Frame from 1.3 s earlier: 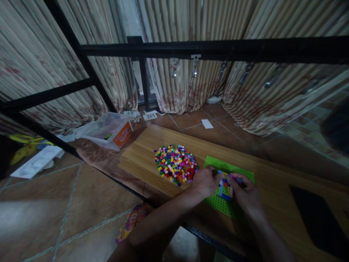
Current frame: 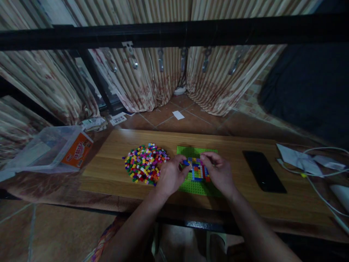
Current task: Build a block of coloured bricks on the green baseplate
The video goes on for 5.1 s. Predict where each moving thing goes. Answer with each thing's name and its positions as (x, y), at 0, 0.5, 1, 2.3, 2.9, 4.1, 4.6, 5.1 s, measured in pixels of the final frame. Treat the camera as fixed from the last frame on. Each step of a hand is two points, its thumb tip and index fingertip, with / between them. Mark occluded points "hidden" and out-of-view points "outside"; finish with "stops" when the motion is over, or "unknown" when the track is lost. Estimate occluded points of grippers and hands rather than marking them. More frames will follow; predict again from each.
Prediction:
blue brick: (186, 163) (193, 163) (199, 163) hidden hidden hidden hidden hidden
left hand: (189, 167)/(187, 161) (194, 167)/(195, 161) (191, 166)/(192, 158) (191, 164)/(190, 162) (192, 164)/(189, 161) (187, 160)/(189, 165) (148, 158)/(151, 158) (133, 169)/(133, 166)
right hand: (201, 156)/(199, 157) (195, 167)/(193, 164) (202, 165)/(198, 164) (198, 167)/(193, 170) (202, 164)/(204, 155) (196, 162)/(198, 158) (196, 163)/(199, 160) (196, 163)/(199, 160)

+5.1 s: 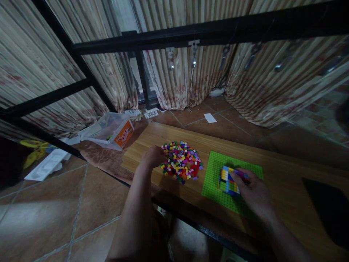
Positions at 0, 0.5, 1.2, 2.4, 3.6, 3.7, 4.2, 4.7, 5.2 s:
small yellow brick: hidden hidden (213, 171) hidden (231, 200) (231, 200) (237, 191) (242, 183) (239, 176)
left hand: (165, 160)/(165, 158) (165, 161)/(164, 159) (216, 175)/(207, 179) (225, 178)/(220, 183) (225, 178)/(220, 183) stops
right hand: (233, 173)/(235, 171) (233, 173)/(234, 171) (233, 176)/(228, 167) (244, 181)/(236, 180) (249, 191)/(243, 189) (241, 201)/(235, 199) (229, 202)/(226, 206) (243, 185)/(243, 185) (237, 178)/(238, 180)

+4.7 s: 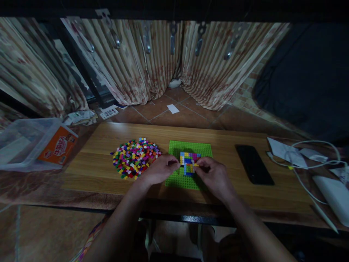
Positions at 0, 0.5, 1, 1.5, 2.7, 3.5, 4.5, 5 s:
left hand: (180, 164)/(180, 169) (179, 166)/(180, 169) (180, 166)/(180, 169) (180, 166)/(180, 169) (180, 166)/(180, 170) (180, 167)/(180, 169) (182, 166)/(180, 167) (167, 161)/(170, 163)
right hand: (196, 167)/(196, 167) (192, 162)/(193, 164) (194, 163)/(191, 158) (194, 159)/(190, 158) (196, 164)/(189, 161) (195, 161)/(191, 156) (194, 159)/(196, 154) (193, 159)/(195, 156)

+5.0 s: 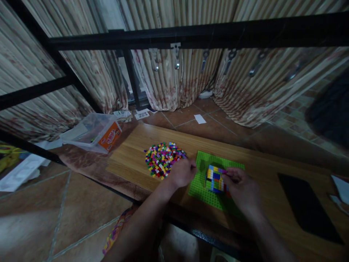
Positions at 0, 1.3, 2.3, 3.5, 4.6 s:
left hand: (195, 169)/(197, 172) (159, 150)/(160, 149) (221, 173)/(218, 177) (210, 172)/(212, 175) (210, 173)/(212, 176)
right hand: (224, 174)/(225, 172) (224, 173)/(223, 173) (230, 179)/(223, 173) (227, 179)/(222, 178) (227, 181)/(225, 182)

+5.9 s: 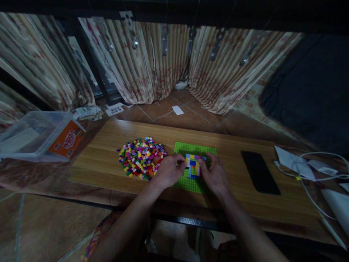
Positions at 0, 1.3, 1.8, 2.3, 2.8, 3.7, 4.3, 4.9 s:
small pale pink brick: hidden hidden hidden hidden (169, 156) (199, 162) (202, 163) (205, 160)
left hand: (185, 163)/(188, 165) (129, 158)/(132, 154) (132, 157)/(135, 154) (133, 153)/(135, 153) (170, 154)/(170, 157) (196, 160)/(194, 163) (189, 160)/(187, 156) (188, 161)/(188, 156)
right hand: (201, 159)/(205, 154) (202, 157)/(203, 155) (200, 157)/(201, 155) (203, 155)/(202, 152) (211, 153)/(206, 151) (204, 164)/(200, 164) (203, 164)/(203, 163) (204, 160)/(205, 161)

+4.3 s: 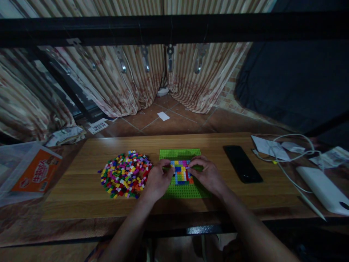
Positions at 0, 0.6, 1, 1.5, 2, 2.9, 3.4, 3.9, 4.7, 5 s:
left hand: (173, 168)/(172, 163) (173, 169)/(173, 163) (173, 170)/(173, 165) (140, 162)/(145, 157) (138, 164)/(142, 160) (145, 158)/(143, 160) (144, 157)/(140, 157) (167, 159)/(167, 168) (169, 161)/(169, 164) (171, 163)/(171, 166)

